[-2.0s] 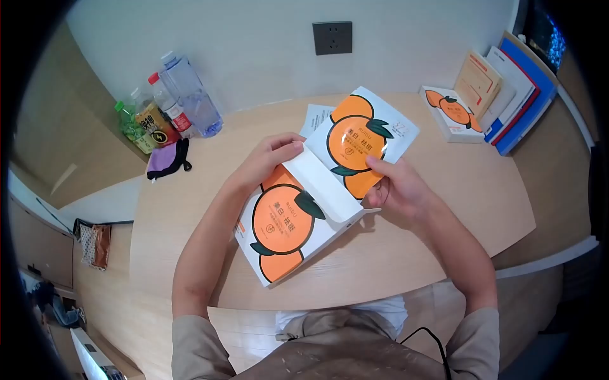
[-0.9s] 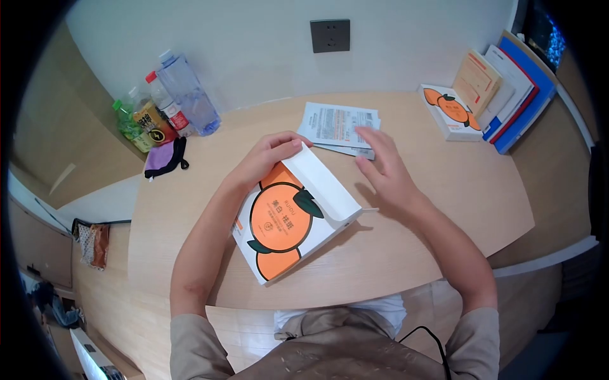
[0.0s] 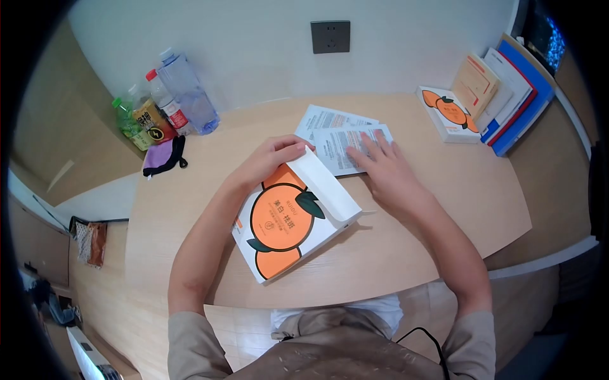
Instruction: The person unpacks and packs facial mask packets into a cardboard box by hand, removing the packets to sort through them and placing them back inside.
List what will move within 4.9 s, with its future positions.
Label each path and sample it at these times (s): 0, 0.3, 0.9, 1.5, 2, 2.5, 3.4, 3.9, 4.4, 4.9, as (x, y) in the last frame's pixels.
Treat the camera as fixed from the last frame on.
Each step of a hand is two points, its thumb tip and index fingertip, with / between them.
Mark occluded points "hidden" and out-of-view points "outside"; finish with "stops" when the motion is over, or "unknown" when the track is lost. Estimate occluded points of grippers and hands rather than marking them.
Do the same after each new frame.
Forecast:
orange-print facial mask packet: (350, 148) (352, 144) (381, 129) (349, 163) (347, 152) (343, 164) (351, 191) (346, 187) hidden hidden
orange-print facial mask packet: (325, 120) (325, 120) (325, 120) (325, 120) (325, 120) (325, 120) (325, 120) (325, 120) (325, 120) (332, 131)
left hand: (306, 147)/(314, 151) (304, 147)/(313, 151) (302, 146)/(311, 150) (302, 147)/(310, 150) (295, 141)/(304, 140) (297, 143)/(307, 146) (315, 160)/(322, 160) (312, 156)/(318, 158) (310, 155)/(314, 157) (311, 152)/(316, 155)
right hand: (367, 172)/(358, 150) (357, 162)/(349, 147) (415, 121)/(408, 122) (367, 155)/(358, 152) (350, 176)/(343, 151) (349, 171)/(341, 159) (349, 179)/(339, 158) (345, 179)/(341, 161) (335, 192)/(323, 181) (347, 162)/(350, 133)

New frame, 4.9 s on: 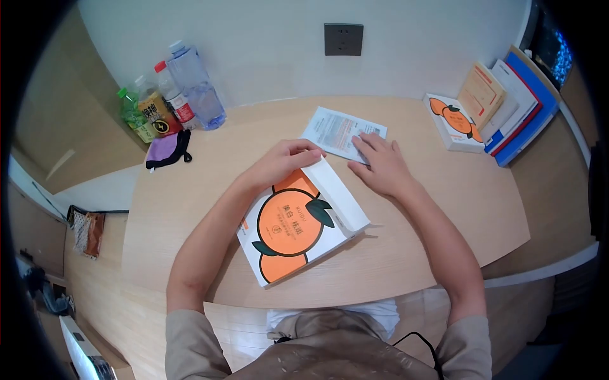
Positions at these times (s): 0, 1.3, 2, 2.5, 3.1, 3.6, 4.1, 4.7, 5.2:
white cardboard mask box with orange print: (295, 221) (292, 203) (291, 204) (291, 207) (292, 207) (291, 211) (293, 205) (315, 208) (330, 213)
orange-print facial mask packet: (344, 134) (358, 138) (373, 128) (346, 149) (353, 152) hidden hidden hidden hidden
left hand: (320, 153)/(324, 157) (300, 133)/(306, 138) (301, 136)/(307, 141) (303, 137)/(308, 143) (304, 139)/(308, 144) (307, 141)/(309, 146) (302, 138)/(305, 142) (303, 125)/(310, 124) (322, 138)/(319, 152)
right hand: (354, 166)/(358, 137) (383, 148)/(379, 142) (401, 142)/(397, 135) (371, 158)/(365, 150) (367, 158)/(360, 147) (350, 184)/(334, 183) (357, 171)/(337, 164) (357, 170)/(344, 169) (384, 145)/(373, 137)

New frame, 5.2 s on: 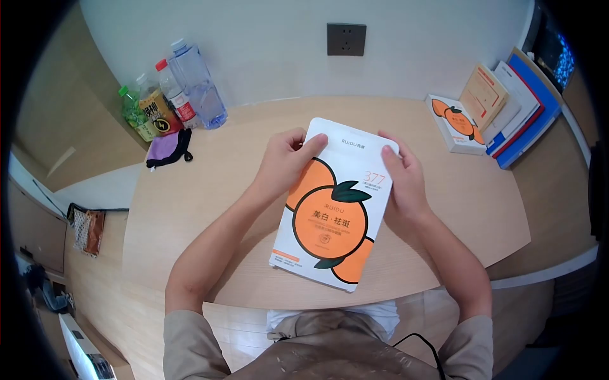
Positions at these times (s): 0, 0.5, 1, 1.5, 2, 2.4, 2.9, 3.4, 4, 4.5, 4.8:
white cardboard mask box with orange print: (330, 214) (331, 158) (331, 158) (331, 160) (331, 162) (331, 160) (337, 164) (337, 194) stops
left hand: (324, 138)/(320, 153) (283, 111)/(295, 111) (285, 112)/(300, 121) (288, 110)/(295, 109) (280, 112)/(283, 112) (279, 112)/(282, 110) (294, 132)/(296, 108) (310, 151)/(307, 143) (265, 134)/(263, 134) (267, 138)/(267, 138) (273, 137)/(271, 139)
right hand: (386, 146)/(374, 138) (379, 124)/(363, 108) (372, 122)/(364, 124) (376, 136)/(363, 118) (380, 136)/(365, 129) (363, 156)/(357, 122) (373, 128)/(367, 108) (359, 144)/(354, 148) (403, 123)/(396, 126) (388, 133)/(384, 137) (383, 133)/(383, 143)

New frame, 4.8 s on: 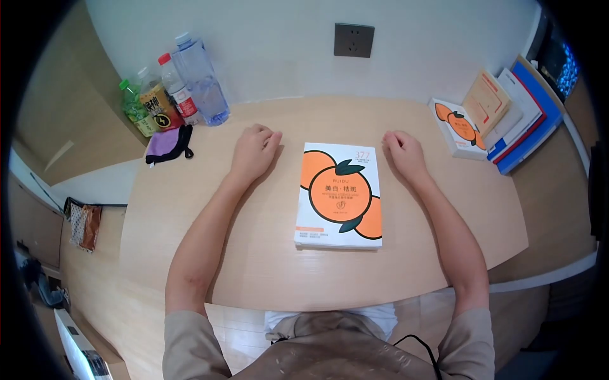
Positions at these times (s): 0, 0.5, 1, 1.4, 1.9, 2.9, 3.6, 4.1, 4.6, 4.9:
white cardboard mask box with orange print: (340, 194) (335, 199) (335, 198) (335, 193) (333, 194) (338, 196) (357, 189) (338, 204) (289, 176) (275, 187)
orange-print facial mask packet: hidden hidden hidden hidden hidden hidden (328, 131) (335, 115) (335, 115) (334, 120)
left hand: (277, 136)/(275, 138) (307, 145)/(300, 150) (307, 146)/(296, 154) (308, 137)/(305, 141) (308, 141)/(313, 133) (312, 141)/(299, 156) (311, 151)/(307, 163) (311, 137)/(309, 153) (266, 110)/(269, 115) (270, 122)/(272, 134)
right hand: (388, 136)/(387, 146) (367, 145)/(369, 161) (369, 144)/(376, 161) (375, 138)/(377, 152) (370, 141)/(360, 138) (362, 144)/(359, 155) (367, 143)/(363, 152) (374, 138)/(357, 144) (343, 182)/(348, 136) (343, 174)/(350, 137)

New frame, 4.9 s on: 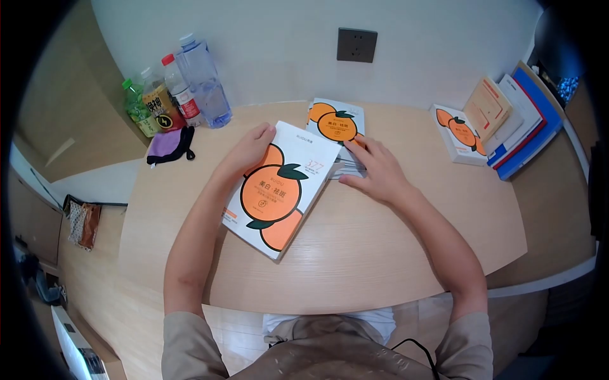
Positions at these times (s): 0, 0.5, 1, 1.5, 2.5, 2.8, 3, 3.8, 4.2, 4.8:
white cardboard mask box with orange print: (276, 190) (291, 206) (308, 209) (296, 201) (297, 201) (301, 206) (302, 209) (305, 197) (301, 198) (295, 197)
orange-print facial mask packet: hidden hidden hidden (394, 106) (369, 129) (375, 132) (374, 133) (386, 143) (399, 143) (395, 112)
orange-print facial mask packet: hidden hidden hidden (369, 151) (375, 188) stops
orange-print facial mask packet: (337, 125) (336, 125) (339, 115) (300, 134) stops
left hand: (273, 125)/(274, 137) (301, 138)/(299, 152) (320, 132)/(323, 144) (293, 137)/(293, 147) (294, 130)/(301, 123) (295, 139)/(304, 124) (297, 143)/(307, 135) (304, 136)/(309, 123) (302, 137)/(308, 125) (300, 136)/(307, 129)
right hand: (344, 179)/(351, 142) (356, 172)/(348, 143) (364, 153)/(362, 134) (400, 130)/(403, 124) (363, 161)/(361, 137) (364, 157)/(382, 129) (360, 161)/(381, 131) (383, 158)/(404, 131) (398, 152)/(416, 143) (409, 113)/(406, 105)

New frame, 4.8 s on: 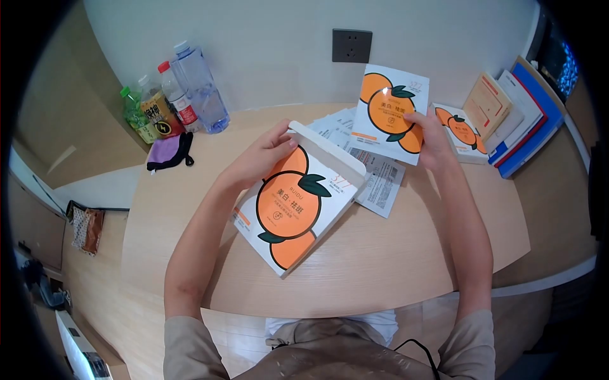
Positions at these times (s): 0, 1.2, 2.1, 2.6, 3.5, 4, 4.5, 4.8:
white cardboard mask box with orange print: (292, 201) (290, 200) (257, 200) (263, 203) (275, 203) (271, 201) stops
orange-print facial mask packet: (378, 182) (378, 182) (332, 164) (361, 130) hidden hidden hidden hidden
orange-print facial mask packet: (338, 133) (338, 133) (338, 133) (338, 133) (337, 160) (335, 161) (378, 122) (361, 128)
left hand: (295, 140)/(302, 133) (291, 133)/(302, 128) (271, 147)/(277, 142) (273, 144)/(283, 137) (283, 142)/(291, 136) (278, 144)/(284, 140) (273, 143)/(279, 139) (277, 144)/(285, 139)
right hand: (405, 113)/(403, 105) (381, 118)/(373, 107) (357, 176)/(355, 156) (401, 111)/(388, 108) (346, 155)/(355, 122) (345, 199)/(345, 159) (384, 131)/(380, 131) (386, 125)/(373, 122)

